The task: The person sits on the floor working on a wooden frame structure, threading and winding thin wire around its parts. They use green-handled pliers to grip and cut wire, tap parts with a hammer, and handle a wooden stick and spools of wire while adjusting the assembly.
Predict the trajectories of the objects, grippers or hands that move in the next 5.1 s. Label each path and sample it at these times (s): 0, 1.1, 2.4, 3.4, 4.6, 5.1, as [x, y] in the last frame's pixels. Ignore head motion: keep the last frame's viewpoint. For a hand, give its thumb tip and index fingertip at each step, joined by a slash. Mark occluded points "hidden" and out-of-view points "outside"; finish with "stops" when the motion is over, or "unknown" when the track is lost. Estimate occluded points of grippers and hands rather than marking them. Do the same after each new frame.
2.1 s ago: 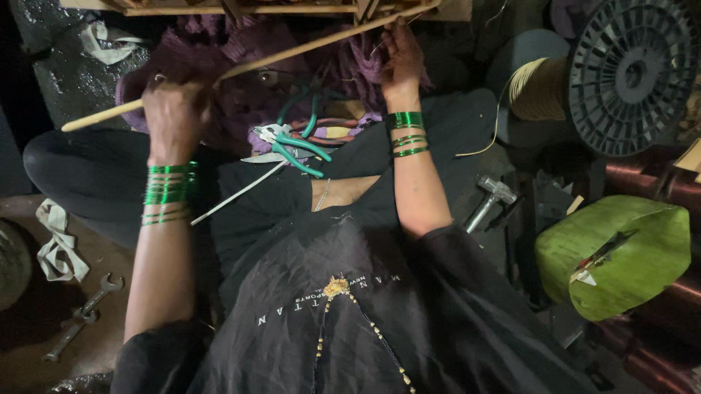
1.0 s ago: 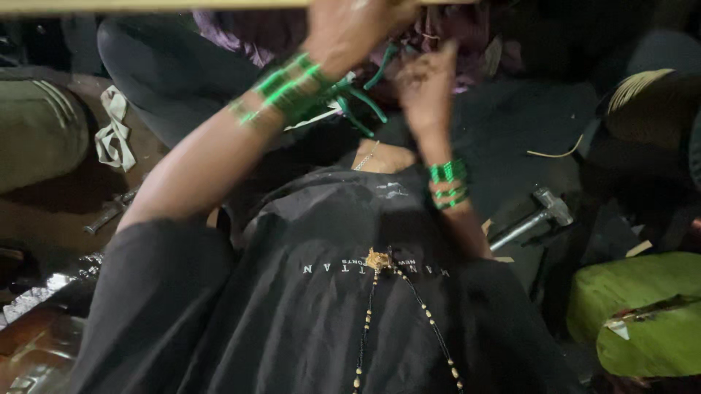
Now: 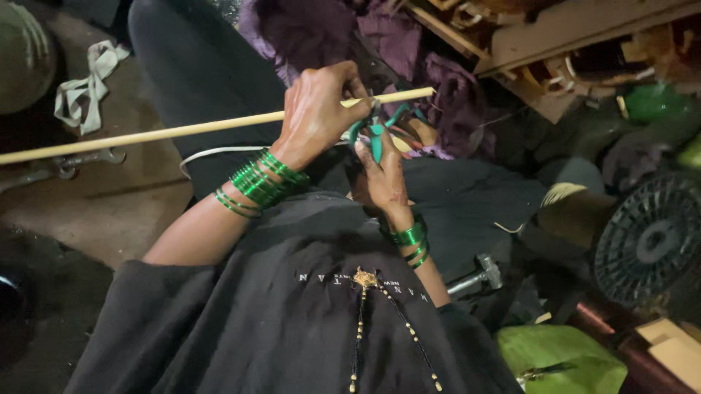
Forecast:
long pale yellow stick: [206, 127] [145, 179] hidden hidden hidden hidden
short pale yellow stick piece: hidden hidden [377, 110] [412, 157] [418, 153] [419, 154]
green-handled cutting pliers: [375, 134] [390, 131] [350, 146] stops
left hand: [369, 102]/[356, 96] [353, 102]/[345, 102] [344, 119]/[365, 115] [456, 126]/[452, 131] [450, 128]/[443, 130] [454, 133]/[445, 133]
right hand: [358, 144]/[366, 119] [376, 145]/[378, 134] [370, 154]/[388, 121] [412, 160]/[421, 146] [419, 154]/[427, 138] [424, 155]/[427, 140]

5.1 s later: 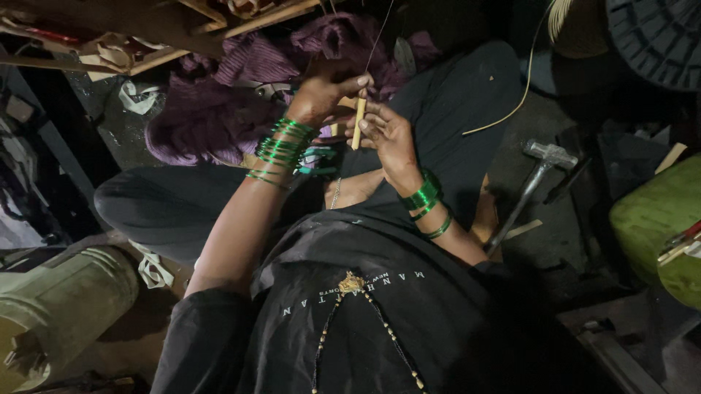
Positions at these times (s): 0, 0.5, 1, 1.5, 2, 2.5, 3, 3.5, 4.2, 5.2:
short pale yellow stick piece: [358, 123] [354, 101] [386, 8] [383, 5] outside outside outside outside outside outside
thin wire lead: [380, 35] [392, 7] hidden hidden hidden hidden hidden hidden hidden hidden
left hand: [364, 80]/[365, 83] [381, 47]/[384, 28] [382, 19]/[376, 6] [356, 47]/[345, 28] [337, 53]/[350, 17] [339, 44]/[346, 7] [367, 34]/[348, 9] [382, 12]/outside outside outside
right hand: [360, 121]/[357, 104] [361, 97]/[360, 86] [392, 8]/outside [384, 6]/outside outside outside outside outside outside outside

